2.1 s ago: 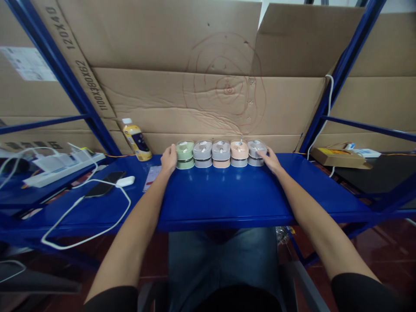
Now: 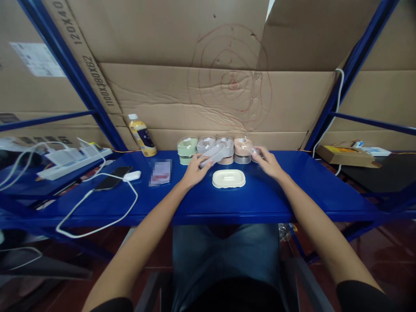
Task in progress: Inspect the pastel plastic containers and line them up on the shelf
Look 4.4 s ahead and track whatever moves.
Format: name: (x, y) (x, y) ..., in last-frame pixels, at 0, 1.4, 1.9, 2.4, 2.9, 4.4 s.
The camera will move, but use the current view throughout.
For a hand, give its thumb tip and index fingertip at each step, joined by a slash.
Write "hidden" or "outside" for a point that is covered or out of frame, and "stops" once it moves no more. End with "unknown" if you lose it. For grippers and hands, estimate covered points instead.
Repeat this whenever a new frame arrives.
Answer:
gray lidded container: (213, 156) (232, 173) (234, 171) (234, 171) (238, 175) (279, 154)
gray lidded container: (261, 153) (261, 153) (261, 153) (261, 153) (261, 153) (266, 163)
left hand: (213, 162)/(214, 159) (236, 187)/(229, 159) (236, 186)/(230, 159) (237, 185)/(231, 160) (237, 188)/(233, 163) (234, 182)/(233, 173)
right hand: (251, 155)/(251, 150) (230, 187)/(224, 165) (234, 183)/(225, 163) (237, 181)/(225, 164) (241, 187)/(234, 166) (259, 169)/(268, 161)

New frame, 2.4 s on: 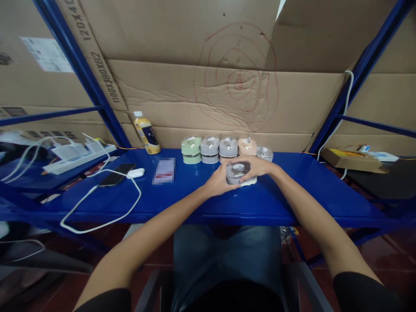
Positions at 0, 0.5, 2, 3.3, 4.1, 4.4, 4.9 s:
gray lidded container: (239, 172) (243, 176) (286, 156) stops
gray lidded container: (264, 154) (264, 154) (271, 165) (231, 168) (235, 176) (233, 177) (271, 175)
left hand: (240, 186)/(235, 161) (239, 189)/(236, 164) (237, 183)/(236, 173) (226, 175)/(227, 171) (234, 190)/(230, 161) (232, 192)/(231, 162) (231, 187)/(231, 168)
right hand: (240, 182)/(229, 164) (244, 188)/(237, 167) (262, 170)/(271, 163) (254, 158)/(253, 152) (234, 187)/(228, 166) (230, 190)/(225, 167) (267, 183)/(272, 167)

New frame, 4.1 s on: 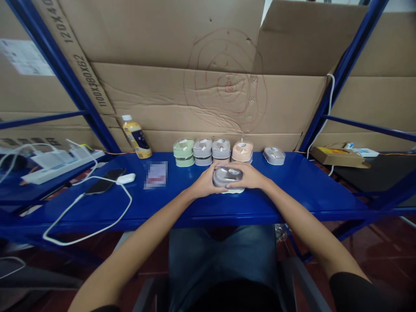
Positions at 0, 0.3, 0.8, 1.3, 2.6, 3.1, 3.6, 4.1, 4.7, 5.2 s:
gray lidded container: (228, 177) (225, 179) (263, 174) (257, 160) hidden (256, 157) stops
peach lidded container: (242, 151) (242, 151) (242, 151) (242, 151) (241, 142) (225, 179) (225, 177) (214, 159) (228, 176) (227, 179)
left hand: (228, 191)/(223, 163) (226, 193)/(224, 163) (225, 188)/(224, 170) (225, 188)/(225, 173) (224, 180)/(220, 163) (224, 195)/(223, 166) (224, 185)/(227, 176) (212, 165)/(213, 165) (226, 190)/(224, 164) (227, 196)/(224, 165)
right hand: (227, 188)/(221, 167) (224, 191)/(218, 169) (259, 182)/(264, 167) (252, 169)/(260, 159) (241, 152)/(247, 139) (228, 195)/(220, 168) (243, 160)/(245, 149) (244, 159)/(245, 149) (230, 185)/(225, 164) (226, 190)/(223, 169)

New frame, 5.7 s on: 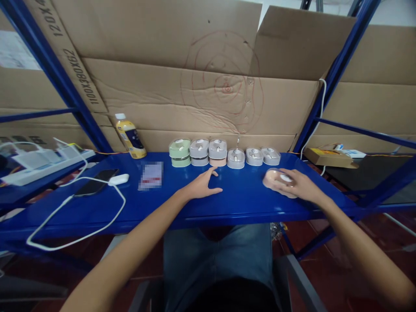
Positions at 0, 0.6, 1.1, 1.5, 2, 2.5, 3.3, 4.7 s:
peach lidded container: (280, 181) (281, 156) (268, 160) stops
gray lidded container: (236, 159) (236, 159) (236, 159) (235, 167) (224, 178) (221, 164) (226, 180) (281, 149)
left hand: (222, 190)/(220, 170) (221, 188)/(220, 173) (222, 188)/(220, 173) (222, 188)/(221, 172) (222, 194)/(220, 164) (214, 173)/(216, 169) (225, 194)/(222, 164) (222, 184)/(219, 169)
right hand: (276, 185)/(277, 170) (281, 152)/(286, 153) (248, 158)/(251, 147) (229, 181)/(232, 164) (223, 187)/(219, 165) (240, 160)/(241, 152) (227, 193)/(216, 171) (288, 144)/(288, 149)

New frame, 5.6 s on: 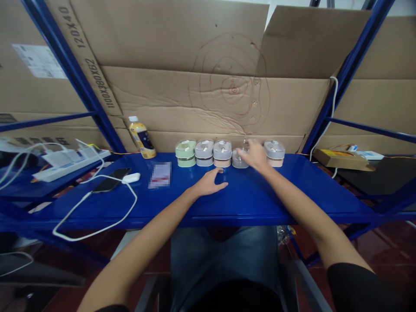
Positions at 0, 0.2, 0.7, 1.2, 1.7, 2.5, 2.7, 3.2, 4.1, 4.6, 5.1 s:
gray lidded container: (222, 150) (220, 149) (228, 146) (230, 179) (230, 177) (232, 177) (231, 177) (228, 181) (256, 147) stops
peach lidded container: (222, 163) (222, 163) (222, 163) (222, 163) (222, 163) (222, 163) (222, 163) (222, 163) (222, 163) (219, 161) (220, 176)
left hand: (228, 184)/(225, 172) (228, 185)/(226, 173) (225, 178)/(220, 162) (228, 194)/(228, 169) (227, 186)/(228, 178) (228, 191)/(226, 165) (228, 192)/(227, 167) (225, 196)/(227, 169) (223, 181)/(221, 170) (212, 168)/(212, 165) (224, 190)/(221, 161)
right hand: (239, 148)/(245, 144) (212, 154)/(226, 143) (228, 155)/(233, 142) (234, 194)/(227, 169) (250, 156)/(251, 150) (231, 188)/(225, 167) (229, 188)/(225, 168) (229, 193)/(224, 169) (246, 149)/(257, 142) (215, 173)/(217, 157) (220, 186)/(223, 168)

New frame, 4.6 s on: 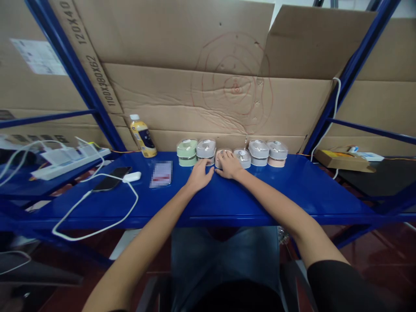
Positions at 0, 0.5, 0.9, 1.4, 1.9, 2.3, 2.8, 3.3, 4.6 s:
peach lidded container: (223, 159) (224, 176) (230, 179) (226, 166) (230, 178) (228, 178) (227, 179) (237, 146) (242, 149)
left hand: (213, 167)/(213, 164) (225, 189)/(222, 160) (228, 187)/(230, 179) (220, 172)/(222, 167) (230, 192)/(223, 160) (228, 193)/(224, 161) (227, 193)/(223, 162) (220, 172)/(215, 158) (197, 156)/(195, 157)
right hand: (216, 172)/(218, 156) (221, 186)/(224, 167) (246, 164)/(247, 153) (245, 162)/(247, 149) (229, 191)/(223, 169) (226, 190)/(223, 168) (228, 194)/(223, 169) (235, 157)/(240, 143) (214, 156)/(209, 144)

